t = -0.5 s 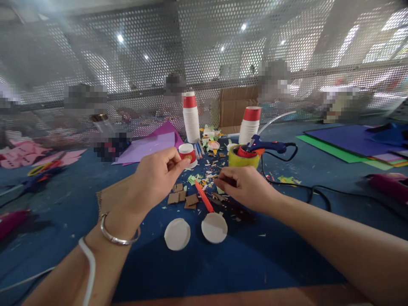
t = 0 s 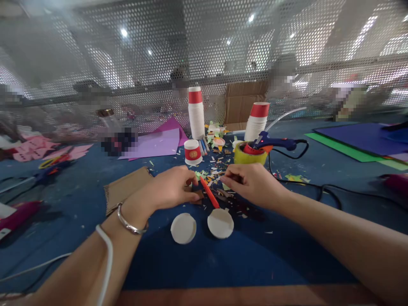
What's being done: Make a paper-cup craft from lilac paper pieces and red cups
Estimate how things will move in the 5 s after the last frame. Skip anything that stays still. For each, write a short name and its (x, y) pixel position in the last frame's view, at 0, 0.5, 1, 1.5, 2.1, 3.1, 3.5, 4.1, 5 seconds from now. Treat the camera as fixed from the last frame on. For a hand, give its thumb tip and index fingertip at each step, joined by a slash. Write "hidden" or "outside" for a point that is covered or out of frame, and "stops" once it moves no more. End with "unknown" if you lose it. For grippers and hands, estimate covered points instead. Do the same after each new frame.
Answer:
white paper cup base: (221, 224) (221, 224) (221, 224) (218, 194) (212, 177) (201, 182) (199, 180) (193, 191) (193, 191)
small brown cardboard square: (195, 191) (194, 188) (203, 172) (211, 175) (216, 180) (209, 181) (206, 185) (214, 225) (214, 225)
right hand: (222, 178)/(231, 185) (223, 178)/(232, 185) (222, 204)/(232, 209) (227, 187)/(234, 193) (225, 179)/(223, 176) (218, 190)/(226, 192) (219, 194)/(225, 198) (221, 188)/(227, 192) (225, 186)/(231, 189)

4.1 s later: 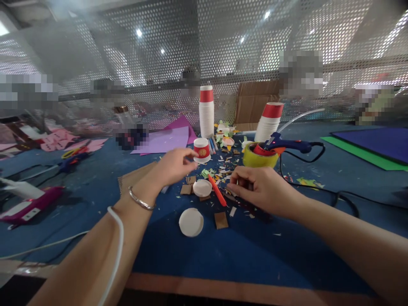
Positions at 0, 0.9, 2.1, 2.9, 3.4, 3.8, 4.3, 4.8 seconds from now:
lilac paper sheet: (166, 140) (166, 140) hidden hidden hidden (214, 91) (238, 96) (233, 105)
white paper cup base: (191, 222) (191, 222) (191, 222) (191, 222) (191, 222) (191, 222) (192, 223) (183, 211)
left hand: (195, 163)/(196, 159) (158, 169)/(158, 158) unknown
right hand: (229, 185)/(235, 190) (233, 184)/(238, 188) (234, 195)/(243, 200) (233, 195)/(242, 199) (240, 165)/(241, 171) (248, 163)/(250, 174) (259, 140)/(265, 171) (256, 143)/(266, 170)

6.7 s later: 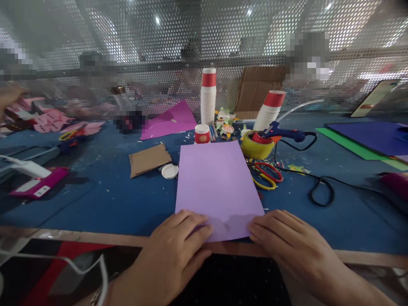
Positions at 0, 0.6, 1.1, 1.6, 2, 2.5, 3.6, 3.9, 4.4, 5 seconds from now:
left hand: (207, 249)/(217, 234) (209, 233)/(218, 235) (219, 231)/(225, 236) (210, 238)/(220, 227) (201, 221)/(200, 230) (197, 216)/(195, 226) (222, 227)/(221, 233) (223, 226)/(223, 234) (227, 229)/(227, 237) (230, 229)/(219, 231)
right hand: (263, 240)/(250, 236) (256, 230)/(247, 233) (254, 227)/(252, 237) (263, 226)/(259, 235) (259, 220)/(260, 232) (256, 214)/(258, 227) (243, 225)/(244, 234) (241, 225)/(245, 237) (246, 228)/(247, 242) (244, 223)/(246, 235)

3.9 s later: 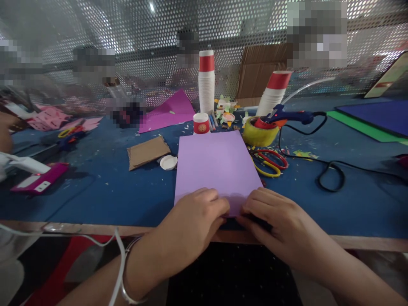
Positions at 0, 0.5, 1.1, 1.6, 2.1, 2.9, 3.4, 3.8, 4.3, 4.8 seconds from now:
left hand: (224, 216)/(223, 224) (227, 218)/(228, 226) (231, 218)/(220, 220) (207, 214)/(198, 222) (196, 214)/(188, 226) (194, 212)/(185, 220) (195, 210)/(183, 218) (192, 211)/(204, 202) (177, 214)/(215, 217) (154, 238)/(174, 215)
right hand: (243, 214)/(246, 226) (248, 217)/(249, 231) (245, 211)/(247, 223) (247, 210)/(259, 224) (248, 210)/(259, 224) (251, 209)/(263, 223) (250, 204)/(260, 215) stops

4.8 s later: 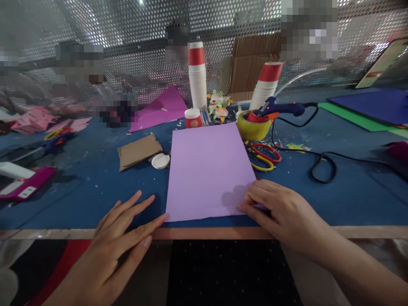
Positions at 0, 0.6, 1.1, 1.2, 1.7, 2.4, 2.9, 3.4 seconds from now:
left hand: (145, 241)/(166, 216) (222, 255)/(227, 213) (220, 246)/(229, 213) (220, 242)/(230, 212) (232, 240)/(240, 212) (221, 235)/(239, 211) (177, 242)/(197, 216) (205, 247)/(225, 222)
right hand: (243, 202)/(252, 212) (245, 203)/(254, 213) (249, 201)/(256, 210) (249, 201)/(257, 210) (252, 203)/(253, 200) (261, 230)/(246, 215) stops

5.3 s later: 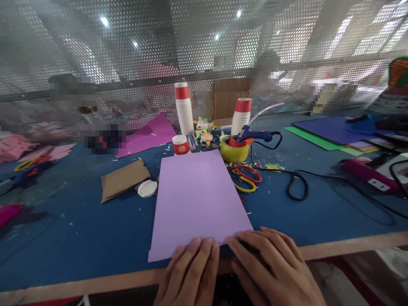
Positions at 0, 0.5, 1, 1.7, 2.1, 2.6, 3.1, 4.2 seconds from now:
lilac paper sheet: (195, 200) (198, 198) (198, 200) (195, 214) (175, 183) (150, 109) (159, 108) (139, 128)
dark-handled pliers: hidden hidden hidden hidden hidden (224, 195) (224, 195) (218, 168)
right hand: (242, 256)/(228, 242) (242, 259)/(229, 243) (258, 244)/(250, 232) (260, 237)/(255, 230) (263, 215)/(262, 190) (200, 167)/(200, 166) (205, 163)/(211, 173) (214, 162)/(219, 168)

